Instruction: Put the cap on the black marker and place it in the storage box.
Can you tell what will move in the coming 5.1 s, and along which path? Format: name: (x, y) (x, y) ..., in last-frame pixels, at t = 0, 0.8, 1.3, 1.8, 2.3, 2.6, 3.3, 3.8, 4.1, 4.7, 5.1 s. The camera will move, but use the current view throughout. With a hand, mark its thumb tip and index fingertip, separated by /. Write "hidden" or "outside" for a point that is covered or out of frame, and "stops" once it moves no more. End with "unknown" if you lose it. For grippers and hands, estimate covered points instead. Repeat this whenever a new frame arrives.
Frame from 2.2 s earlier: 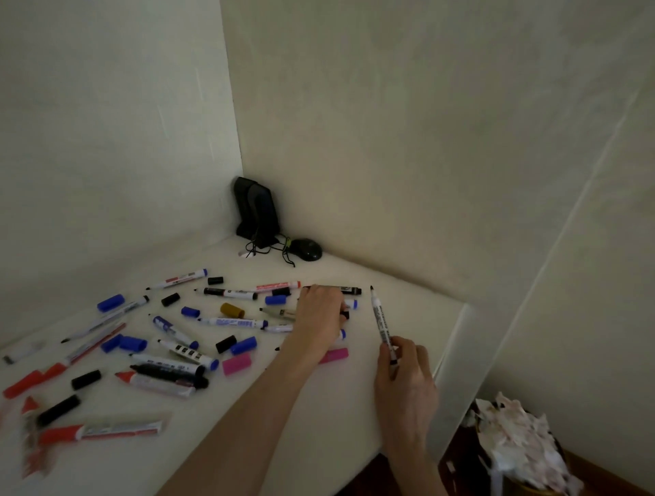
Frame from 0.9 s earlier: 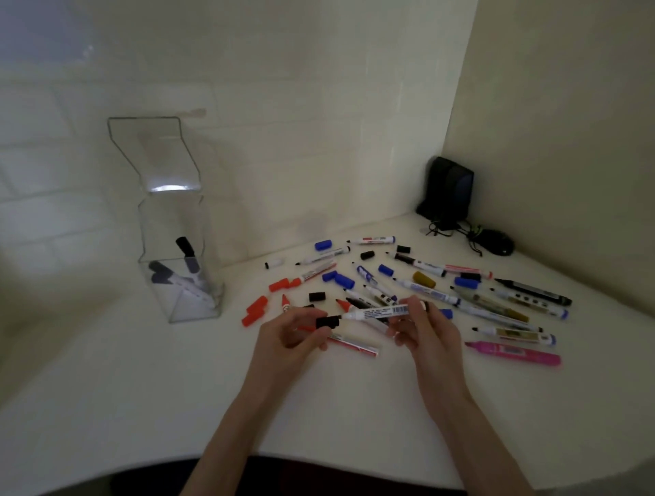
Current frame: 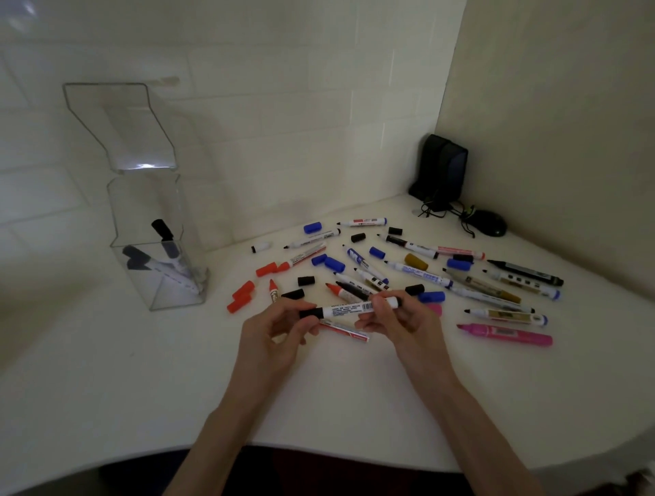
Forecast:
white marker with black tip: (356, 308) (334, 309) (159, 182) (144, 225) (162, 256) (170, 258) (188, 263) stops
black marker cap: (311, 313) (292, 285) (107, 132) (132, 184) (143, 224) (152, 227) (174, 232) stops
slim white marker: (312, 239) (312, 239) (312, 239) (312, 239) (312, 239) (312, 239) (312, 239) (312, 239) (312, 239) (306, 228) (304, 229)
white cap with black end: (261, 246) (261, 246) (261, 246) (261, 246) (261, 246) (261, 246) (261, 246) (261, 246) (254, 249) (261, 237) (268, 234)
left hand: (313, 318)/(315, 306) (295, 297)/(289, 273) (123, 152)/(106, 131) (142, 191)/(139, 170) (142, 225)/(138, 216) (135, 207)/(140, 191) (287, 257)/(295, 253) (249, 251)/(252, 242) (253, 249)/(255, 244) (261, 241)/(265, 235) (266, 238)/(271, 231)
right hand: (379, 300)/(370, 300) (353, 325)/(347, 306) (386, 328)/(381, 318) (383, 332)/(379, 320) (383, 334)/(378, 321) (384, 331)/(379, 320) (386, 327)/(380, 316) (337, 251)/(332, 242) (320, 224)/(314, 219) (315, 223)/(312, 224) (310, 227)/(307, 225)

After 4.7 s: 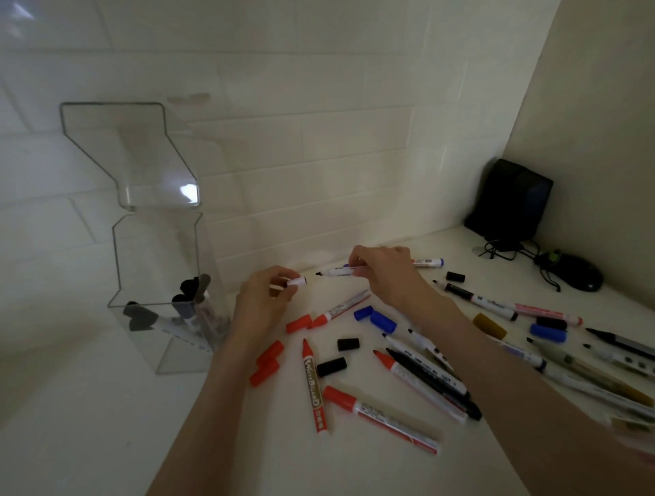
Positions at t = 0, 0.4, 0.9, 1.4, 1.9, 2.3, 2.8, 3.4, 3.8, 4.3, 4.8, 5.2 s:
slim white marker: (348, 271) (346, 274) (340, 277) (356, 271) (70, 213) (162, 309) (158, 322) stops
white cap with black end: (295, 282) (304, 280) (307, 280) (311, 259) outside (147, 267) (128, 293) stops
short black marker cap: (348, 344) (348, 344) (348, 344) (348, 344) (348, 344) (348, 344) (348, 344) (348, 344) (351, 334) (356, 319) (352, 325) (351, 323)
left hand: (294, 285)/(299, 279) (301, 284)/(308, 276) (305, 278)/(314, 272) (314, 256)/(319, 255) outside (156, 265)/(146, 256) (250, 299)/(264, 281) (348, 325)/(350, 312) (349, 329)/(348, 320) (353, 325)/(358, 312) (345, 325)/(351, 313) (345, 327)/(351, 313)
right hand: (359, 265)/(356, 267) (354, 271)/(351, 269) (350, 275)/(347, 274) (364, 289)/(365, 254) (355, 371)/(353, 335) (357, 395)/(350, 372) (383, 352)/(379, 325) (427, 353)/(423, 351) (433, 375)/(431, 368) (457, 377)/(451, 366) (438, 371)/(441, 352) (441, 368)/(441, 344)

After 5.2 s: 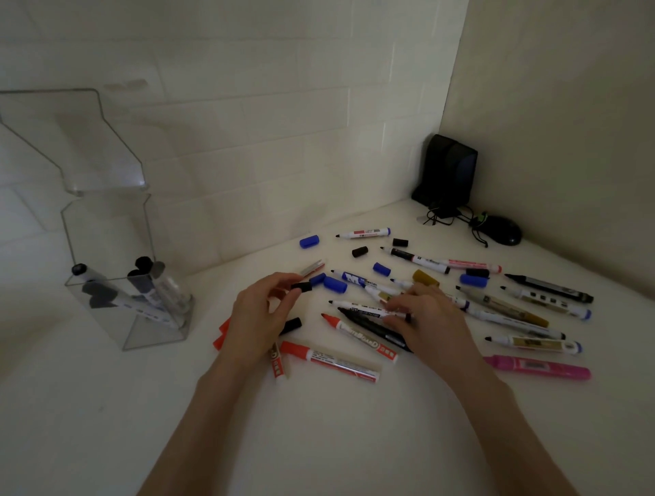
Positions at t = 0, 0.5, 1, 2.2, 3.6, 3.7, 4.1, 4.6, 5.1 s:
black-bodied marker: (376, 329) (371, 335) (369, 321) (360, 310) (364, 301) (372, 295) (365, 301) (359, 306) (333, 324)
short black marker cap: (302, 286) (299, 284) (306, 287) (316, 310) (315, 298) (310, 296) (316, 299) (316, 301) (299, 325)
left hand: (297, 290)/(302, 278) (294, 287)/(300, 276) (301, 288)/(308, 279) (314, 310)/(324, 301) (317, 296)/(326, 292) (314, 295)/(323, 291) (327, 305)/(328, 293) (326, 303)/(330, 300) (290, 259)/(345, 296)
right hand: (382, 316)/(383, 297) (371, 328)/(376, 318) (369, 327)/(373, 317) (374, 310)/(362, 295) (377, 301)/(367, 287) (387, 298)/(378, 282) (377, 301)/(365, 285) (367, 306)/(355, 288) (345, 326)/(330, 306)

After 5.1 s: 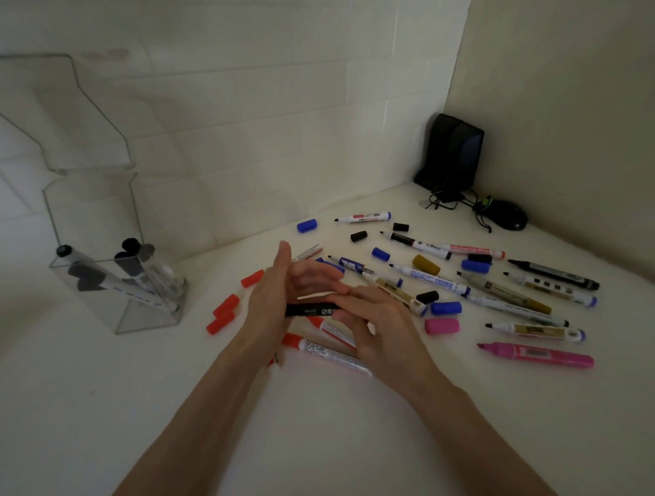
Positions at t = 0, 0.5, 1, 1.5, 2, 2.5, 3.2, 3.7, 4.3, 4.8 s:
black-bodied marker: (327, 309) (343, 285) (289, 247) outside (91, 248) (129, 249) stops
short black marker cap: (294, 310) (306, 276) (234, 236) outside (72, 201) (131, 218) stops
white whiteboard marker with black lettering: (363, 296) (363, 296) (363, 296) (363, 296) (363, 296) (363, 296) (368, 285) (365, 283) (352, 291) (350, 283)
long black marker cap: hidden (283, 311) (283, 311) (283, 311) (283, 311) (283, 311) (296, 286) (305, 281) (305, 288) (294, 283)
left hand: (284, 242)/(340, 280) (296, 259)/(305, 260) (228, 235)/(237, 228) outside (77, 203)/(66, 192) (76, 212)/(66, 201) (301, 288)/(306, 278) (310, 289)/(319, 270) (309, 290)/(322, 274) (305, 287)/(310, 273)
right hand: (340, 311)/(325, 291) (349, 291)/(340, 270) (449, 253)/(431, 253) (342, 269)/(334, 262) (412, 261)/(401, 254) (429, 274)/(422, 261) (392, 288)/(385, 282) (388, 283)/(381, 276) (373, 296)/(365, 282) (374, 288)/(365, 276)

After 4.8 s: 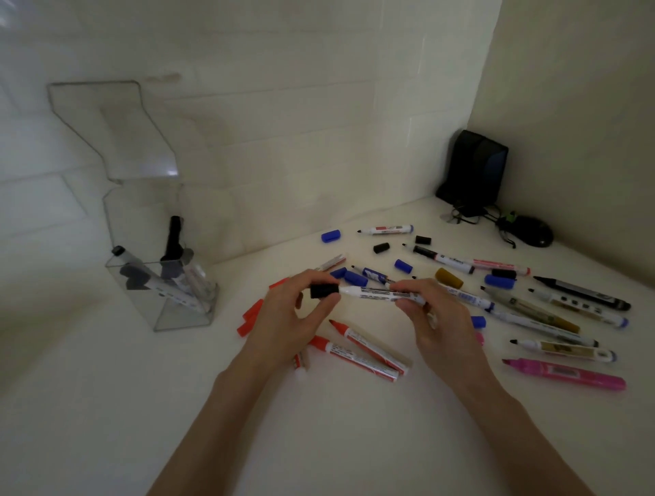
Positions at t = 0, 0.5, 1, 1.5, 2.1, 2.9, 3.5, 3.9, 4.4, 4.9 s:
black-bodied marker: (172, 253) (172, 253) (170, 248) (306, 252) (373, 282) (380, 303) (379, 330) stops
short black marker cap: (176, 224) (176, 224) (179, 221) (273, 205) (325, 272) (329, 300) (318, 306) stops
white whiteboard marker with black lettering: (379, 294) (389, 284) (392, 281) (419, 267) (434, 268) (418, 289) (402, 287) (386, 299) (380, 307) (375, 307)
long black marker cap: (324, 290) (113, 224) (164, 221) (253, 239) (308, 285) (323, 292) (310, 286) (333, 295) (339, 302) (333, 297)
left hand: (335, 295)/(340, 282) (131, 227)/(136, 211) (180, 238)/(155, 229) (287, 221)/(293, 226) (338, 272)/(341, 280) (332, 301)/(335, 293) (315, 293)/(326, 269) (333, 301)/(337, 291) (338, 310)/(347, 296) (347, 306)/(353, 290)
right hand: (401, 299)/(392, 287) (409, 298)/(400, 289) (411, 296)/(405, 285) (410, 287)/(405, 286) (407, 280)/(395, 302) (406, 300)/(410, 316) (407, 298)/(400, 290) (401, 305)/(393, 287) (394, 314)/(385, 296) (386, 314)/(375, 293)

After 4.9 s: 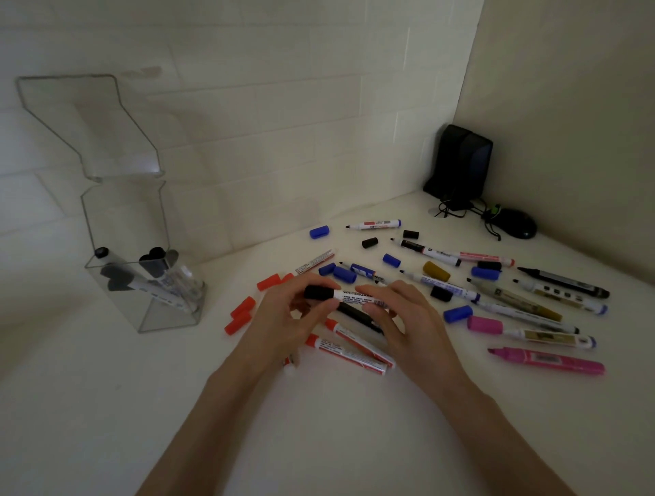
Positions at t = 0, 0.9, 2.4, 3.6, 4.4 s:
black-bodied marker: (360, 318) (360, 318) (367, 295) (399, 280) (377, 285)
white whiteboard marker with black lettering: (361, 301) (386, 292) (382, 317) stops
long black marker cap: (319, 292) (278, 280) (304, 287) (290, 286) (302, 289)
left hand: (334, 301)/(339, 284) (295, 278)/(292, 264) (312, 290)/(317, 282) (300, 285)/(305, 282) (312, 293)/(311, 283)
right hand: (373, 308)/(361, 287) (387, 301)/(386, 292) (383, 303)/(383, 293) (416, 290)/(419, 277) (400, 292)/(390, 277)

